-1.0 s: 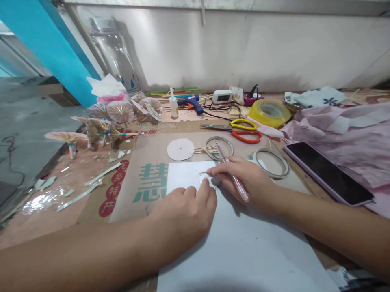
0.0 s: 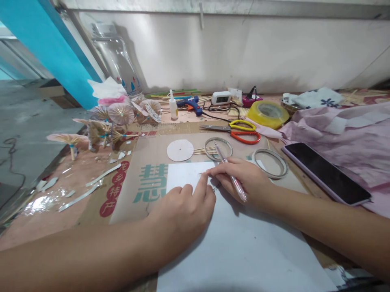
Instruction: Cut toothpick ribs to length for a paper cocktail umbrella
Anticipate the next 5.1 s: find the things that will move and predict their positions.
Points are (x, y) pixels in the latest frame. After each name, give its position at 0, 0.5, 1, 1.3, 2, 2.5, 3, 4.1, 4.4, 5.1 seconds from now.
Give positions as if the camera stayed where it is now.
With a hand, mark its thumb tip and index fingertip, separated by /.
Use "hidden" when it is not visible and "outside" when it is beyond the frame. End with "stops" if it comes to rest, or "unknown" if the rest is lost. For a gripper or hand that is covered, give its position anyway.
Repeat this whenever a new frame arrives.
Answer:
clear pen with red ink: (232, 174) (240, 173) (261, 156) (257, 157) (254, 155) (255, 156) (255, 157) (255, 156) (257, 172) (254, 175)
left hand: (199, 200)/(206, 189) (193, 199)/(203, 189) (190, 201)/(202, 191) (188, 200)/(201, 191) (187, 200)/(201, 191) (186, 201)/(201, 191) (187, 201)/(201, 192) (186, 199)/(202, 191) (192, 200)/(204, 190) (196, 204)/(205, 191)
right hand: (218, 175)/(210, 176) (222, 171)/(212, 166) (243, 142)/(235, 146) (243, 143)/(233, 143) (240, 144)/(231, 144) (240, 147)/(231, 146) (240, 146)/(232, 146) (241, 147)/(224, 141) (221, 165)/(224, 164) (219, 170)/(227, 173)

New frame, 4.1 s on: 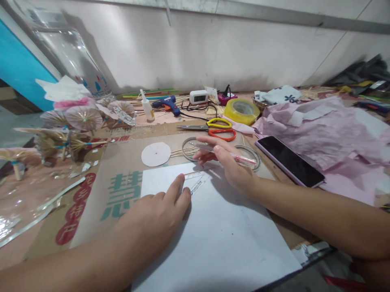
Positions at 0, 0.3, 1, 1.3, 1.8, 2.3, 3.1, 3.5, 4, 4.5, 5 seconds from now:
clear pen with red ink: (226, 154) (230, 169) (228, 172) (228, 172) (226, 171) (225, 171) (223, 173) (222, 163) stops
left hand: (164, 206)/(182, 194) (170, 206)/(184, 193) (175, 209)/(185, 193) (174, 209)/(185, 194) (174, 209)/(184, 195) (174, 208)/(184, 194) (172, 207)/(182, 194) stops
right hand: (212, 146)/(198, 142) (196, 166)/(199, 165) (195, 171)/(204, 173) (195, 172)/(204, 174) (194, 171)/(203, 173) (195, 171)/(204, 173) (197, 171)/(191, 167) (194, 173)/(194, 174) stops

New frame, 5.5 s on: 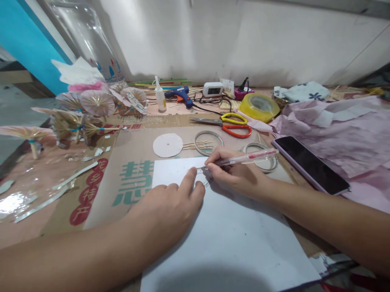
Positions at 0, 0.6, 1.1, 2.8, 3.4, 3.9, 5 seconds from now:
clear pen with red ink: (239, 160) (240, 156) (237, 157) (248, 172) (259, 175) (233, 185) (243, 182)
wooden toothpick: (201, 168) (200, 168) (200, 167) (195, 148) hidden hidden hidden
wooden toothpick: hidden hidden hidden hidden (188, 150) (202, 159) (197, 169)
left hand: (180, 200)/(194, 188) (187, 182)/(188, 179) (178, 169)/(180, 172) (183, 146)/(180, 149) (174, 154)/(173, 158) (193, 169)/(191, 172) (188, 203)/(196, 194)
right hand: (208, 168)/(208, 171) (209, 165)/(209, 167) (208, 166)/(209, 168) (215, 175)/(211, 179) (222, 160)/(212, 159) (209, 172)/(201, 173) (212, 161)/(208, 165)

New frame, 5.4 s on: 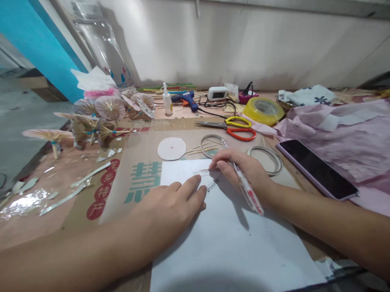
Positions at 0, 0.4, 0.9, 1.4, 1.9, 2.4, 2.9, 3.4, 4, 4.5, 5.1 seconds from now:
clear pen with red ink: (243, 180) (241, 181) (238, 183) (235, 186) (234, 184) (231, 186) (232, 182) (232, 183) stops
left hand: (198, 203)/(202, 190) (190, 204)/(202, 189) (188, 201)/(200, 190) (193, 201)/(201, 189) (193, 200)/(200, 188) (200, 197)/(199, 185) (198, 194)/(199, 183) (199, 195)/(201, 183) (191, 196)/(200, 183) stops
right hand: (216, 164)/(213, 165) (215, 164)/(213, 167) (214, 167)/(209, 170) (212, 173)/(207, 174) (211, 175)/(206, 176) (211, 177)/(206, 179) (210, 172)/(203, 173) (212, 173)/(205, 174) stops

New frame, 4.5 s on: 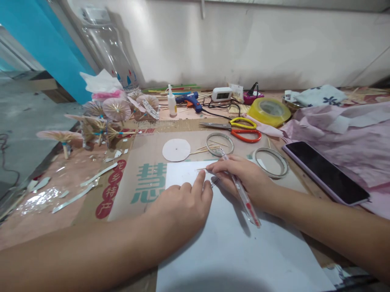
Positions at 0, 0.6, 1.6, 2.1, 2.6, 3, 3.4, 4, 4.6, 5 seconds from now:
clear pen with red ink: (239, 186) (239, 188) (239, 188) (239, 188) (239, 188) (239, 188) (239, 188) (239, 188) (261, 167) (274, 160)
left hand: (195, 197)/(204, 184) (195, 198)/(204, 185) (196, 200)/(204, 187) (196, 198)/(204, 186) (196, 199)/(204, 185) (196, 199)/(204, 185) (196, 200)/(204, 186) (196, 197)/(203, 185) (190, 199)/(201, 188) (186, 197)/(200, 188)
right hand: (218, 175)/(210, 175) (218, 176)/(210, 176) (218, 175)/(210, 175) (217, 175)/(209, 175) (218, 174)/(210, 174) (218, 174)/(210, 174) (218, 174)/(209, 174) (218, 174)/(209, 174) (236, 149)/(230, 153) (256, 138)/(241, 136)

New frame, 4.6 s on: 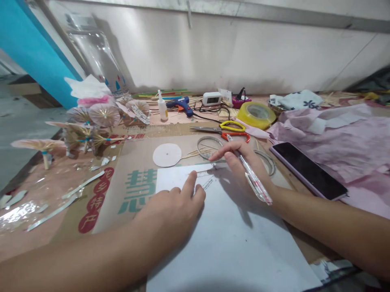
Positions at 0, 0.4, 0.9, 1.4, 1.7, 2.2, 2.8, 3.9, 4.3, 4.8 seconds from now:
clear pen with red ink: (248, 169) (260, 162) (259, 162) (254, 161) (252, 161) (249, 175) (239, 178) stops
right hand: (224, 152)/(219, 156) (241, 141)/(229, 140) (238, 142)/(222, 140) (234, 145)/(219, 144) (232, 146)/(218, 145) (216, 165)/(218, 161) (210, 175)/(213, 176) stops

